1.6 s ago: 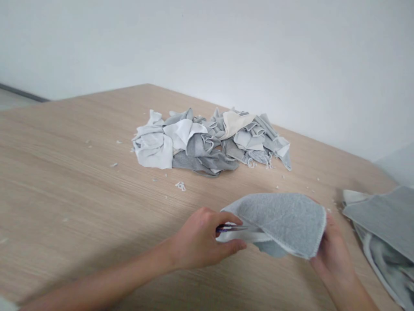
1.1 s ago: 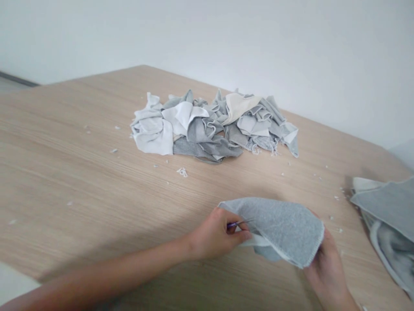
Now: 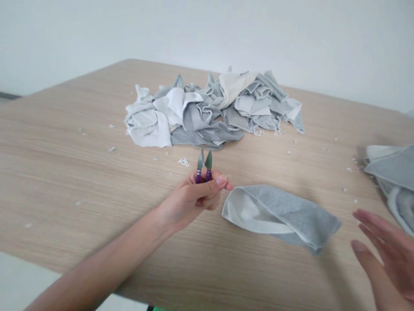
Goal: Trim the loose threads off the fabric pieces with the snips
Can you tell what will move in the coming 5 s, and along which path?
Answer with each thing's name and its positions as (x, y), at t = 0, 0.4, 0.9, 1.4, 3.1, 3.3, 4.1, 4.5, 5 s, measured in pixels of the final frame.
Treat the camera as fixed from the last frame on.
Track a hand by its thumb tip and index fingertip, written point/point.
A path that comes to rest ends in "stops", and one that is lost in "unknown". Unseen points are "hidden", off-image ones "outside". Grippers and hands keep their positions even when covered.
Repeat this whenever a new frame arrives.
purple-handled thread snips: (204, 169) (199, 168) (200, 154) (220, 163) (155, 166) (170, 176) (222, 210) (219, 210) (225, 218)
folded gray fabric piece with white stitching: (279, 216) (288, 221) (288, 221) (288, 221) (288, 221) (288, 221) (290, 214) (287, 213) (265, 201)
left hand: (229, 180)/(226, 192) (230, 180)/(229, 192) (239, 168)/(239, 185) (255, 178)/(252, 197) (175, 160)/(180, 153) unknown
right hand: (351, 245)/(362, 220) (241, 222)/(242, 198) (220, 214)/(218, 219) (245, 208)/(249, 185) (323, 226)/(322, 211) (308, 240)/(307, 205) (295, 237)/(286, 215) (245, 228)/(239, 220) (246, 220)/(240, 223)

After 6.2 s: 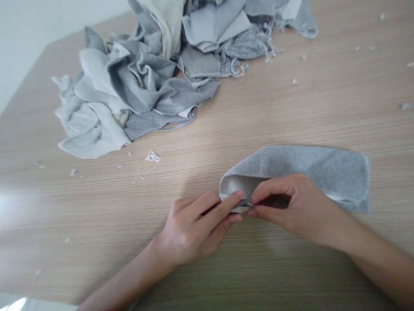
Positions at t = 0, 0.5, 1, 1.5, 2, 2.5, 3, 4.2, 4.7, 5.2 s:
purple-handled thread snips: (237, 206) (236, 207) (235, 207) (232, 211) (238, 219) (239, 212) (239, 213) (239, 213) stops

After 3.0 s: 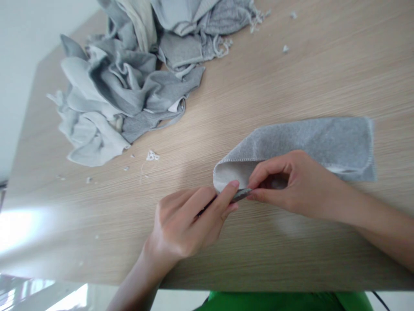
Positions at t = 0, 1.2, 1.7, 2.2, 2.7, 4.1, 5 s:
purple-handled thread snips: (235, 197) (236, 197) (235, 196) (235, 194) (235, 194) (178, 200) (203, 209)
folded gray fabric piece with white stitching: (296, 145) (296, 145) (298, 145) (297, 145) (297, 145) (281, 160) (286, 163)
left hand: (230, 202)/(235, 187) (229, 201)/(232, 188) (230, 202)/(233, 188) (229, 201)/(231, 185) (229, 201)/(232, 187) (190, 198)/(190, 181) (219, 219)/(220, 193)
right hand: (248, 196)/(248, 201) (248, 197)/(249, 202) (248, 197)/(249, 202) (247, 196)/(250, 202) (247, 196)/(250, 203) (251, 198)/(253, 195) (258, 191)/(263, 187)

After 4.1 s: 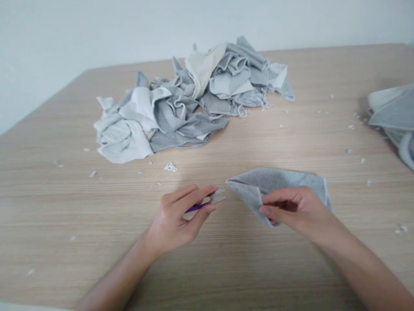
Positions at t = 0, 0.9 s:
purple-handled thread snips: (204, 203) (221, 215)
left hand: (212, 204)/(218, 190) (231, 225)/(237, 203)

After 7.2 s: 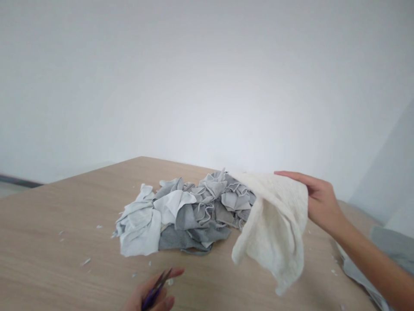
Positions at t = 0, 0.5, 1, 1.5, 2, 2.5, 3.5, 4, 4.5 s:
purple-handled thread snips: hidden (232, 279) (260, 305) (264, 291) (248, 273) (192, 233) (180, 252) (275, 225) (351, 204)
cream fabric piece: (275, 223) outside outside outside outside (291, 305) outside (274, 286) (342, 276)
right hand: (285, 189)/(277, 177) (319, 278)/(308, 258) (297, 268)/(288, 277) (287, 283)/(271, 265) outside/(285, 307) (369, 302)/(364, 298) (409, 290)/(405, 285) (405, 296)/(405, 292) (376, 275)/(368, 259)

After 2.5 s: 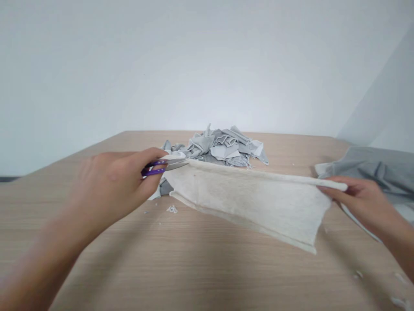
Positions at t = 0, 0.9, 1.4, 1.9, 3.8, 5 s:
purple-handled thread snips: (162, 167) (144, 174) (229, 139) (306, 108) (202, 244) hidden
cream fabric piece: (252, 199) (263, 200) (248, 196) (303, 173) hidden hidden
left hand: (157, 167)/(162, 160) (141, 174)/(154, 169) unknown
right hand: (316, 189)/(314, 188) (346, 173)/(345, 172) (341, 176)/(343, 175) (323, 168)/(319, 159) unknown

